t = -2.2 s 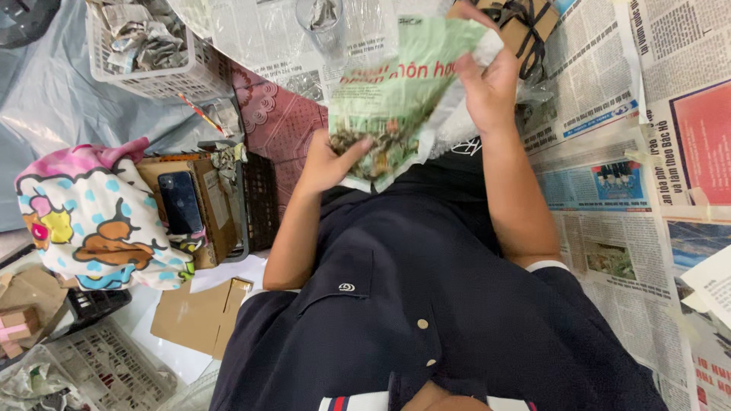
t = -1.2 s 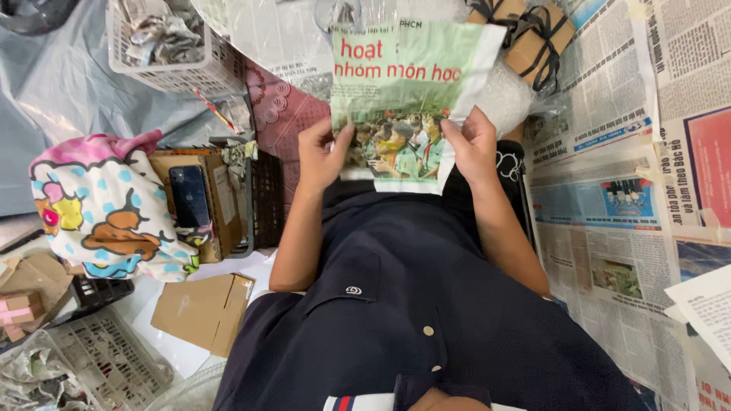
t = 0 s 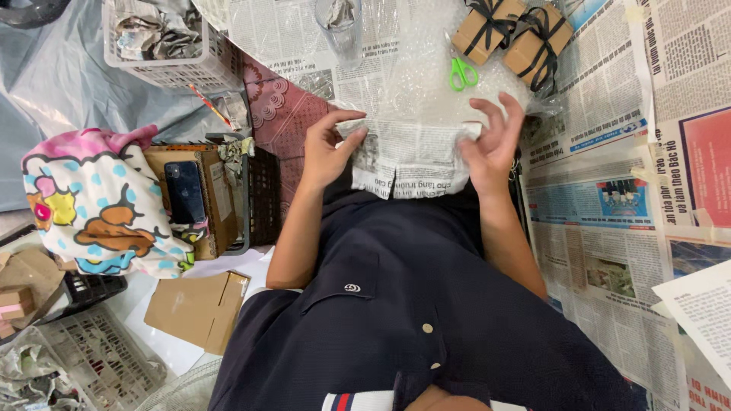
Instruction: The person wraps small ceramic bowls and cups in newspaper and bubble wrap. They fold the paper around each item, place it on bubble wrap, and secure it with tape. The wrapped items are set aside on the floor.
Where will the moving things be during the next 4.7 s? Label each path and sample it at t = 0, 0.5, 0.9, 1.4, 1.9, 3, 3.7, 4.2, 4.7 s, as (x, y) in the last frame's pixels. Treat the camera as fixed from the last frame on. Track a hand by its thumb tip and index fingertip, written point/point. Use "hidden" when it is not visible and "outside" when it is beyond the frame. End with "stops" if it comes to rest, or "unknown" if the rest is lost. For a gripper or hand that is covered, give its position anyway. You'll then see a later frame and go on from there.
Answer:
newspaper sheet with green print: (411, 158) (403, 149) (409, 167) (407, 174) (408, 167) (402, 127) (411, 178) (398, 177) (398, 165)
left hand: (362, 129)/(360, 109) (366, 149)/(354, 119) (393, 169)/(394, 154) (386, 175)/(390, 161) (375, 168)/(382, 154) (362, 139)/(364, 130) (361, 160)/(372, 157) (366, 166)/(384, 165) (385, 159)/(386, 147)
right hand: (461, 142)/(488, 106) (451, 155)/(454, 148) (415, 172)/(417, 162) (410, 171)/(406, 160) (457, 153)/(452, 146) (429, 157)/(436, 117) (441, 157)/(437, 152) (423, 166)/(428, 139) (417, 161)/(418, 148)

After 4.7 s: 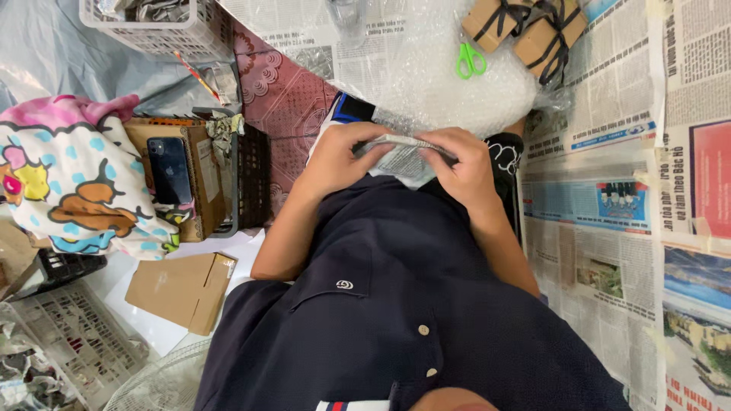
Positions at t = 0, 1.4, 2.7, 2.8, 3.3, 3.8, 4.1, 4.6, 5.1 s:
newspaper sheet with green print: (402, 154) (390, 138) (398, 155) (398, 155) (396, 147) (404, 151) (409, 165) (407, 127) (409, 124)
left hand: (388, 147)/(391, 134) (383, 135)/(384, 122) (386, 154)/(390, 147) (385, 152)/(387, 150) (367, 152)/(382, 144) (390, 152)/(396, 140) (396, 159)/(401, 143) (400, 133)/(399, 124) (397, 131)/(398, 116)
right hand: (422, 151)/(423, 137) (419, 140)/(420, 126) (434, 138)/(422, 138) (435, 139)/(421, 140) (426, 139)/(429, 123) (420, 153)/(422, 138) (433, 149)/(433, 140) (414, 136)/(413, 129) (417, 128)/(414, 119)

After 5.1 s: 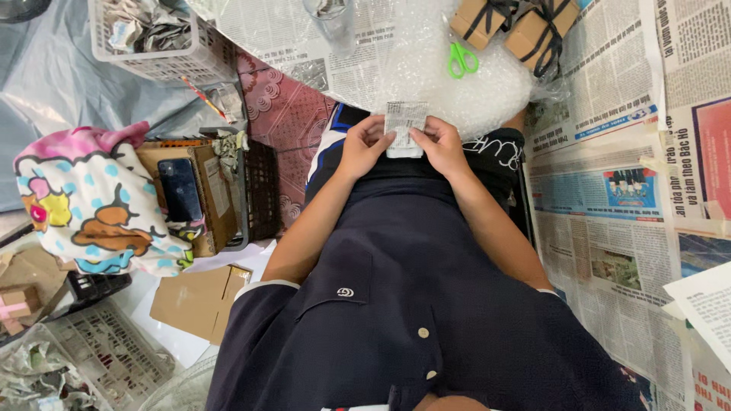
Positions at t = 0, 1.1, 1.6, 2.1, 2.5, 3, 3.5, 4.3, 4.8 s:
newspaper sheet with green print: (404, 128) (399, 138) (400, 132) (398, 136) (400, 133) (399, 134) (402, 133) (394, 142) (381, 134)
left hand: (393, 136)/(392, 121) (379, 134)/(388, 123) (390, 133)/(391, 121) (384, 138)/(388, 133) (385, 145)/(389, 130) (389, 136)/(390, 128) (390, 135)/(391, 131) (393, 140)/(396, 137) (376, 132)/(377, 124)
right hand: (412, 131)/(409, 122) (407, 141)/(404, 127) (410, 134)/(409, 118) (410, 139)/(402, 125) (408, 136)/(406, 122) (408, 135)/(405, 126) (407, 135)/(405, 123) (407, 137)/(399, 129) (394, 125)/(384, 117)

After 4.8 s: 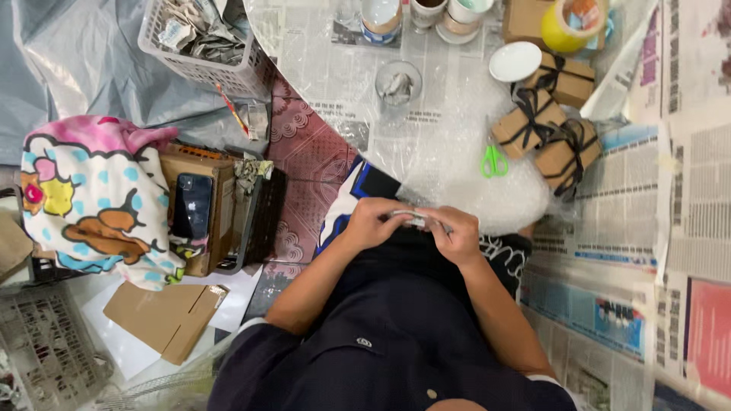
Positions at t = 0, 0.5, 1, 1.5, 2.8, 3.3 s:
newspaper sheet with green print: (412, 218) (200, 81) hidden hidden hidden hidden
clear glass stuffed with newspaper: (397, 88) (397, 88) (397, 88) (408, 82) outside (477, 44)
left hand: (408, 215)/(411, 208) (200, 84)/(183, 76) (322, 119)/(320, 100) (417, 101)/(426, 39) outside (475, 69)/outside
right hand: (427, 213)/(419, 204) (416, 168)/(417, 133) (405, 141)/(438, 96) (412, 141)/(439, 96) (467, 65)/(474, 30) (497, 41)/(497, 19)

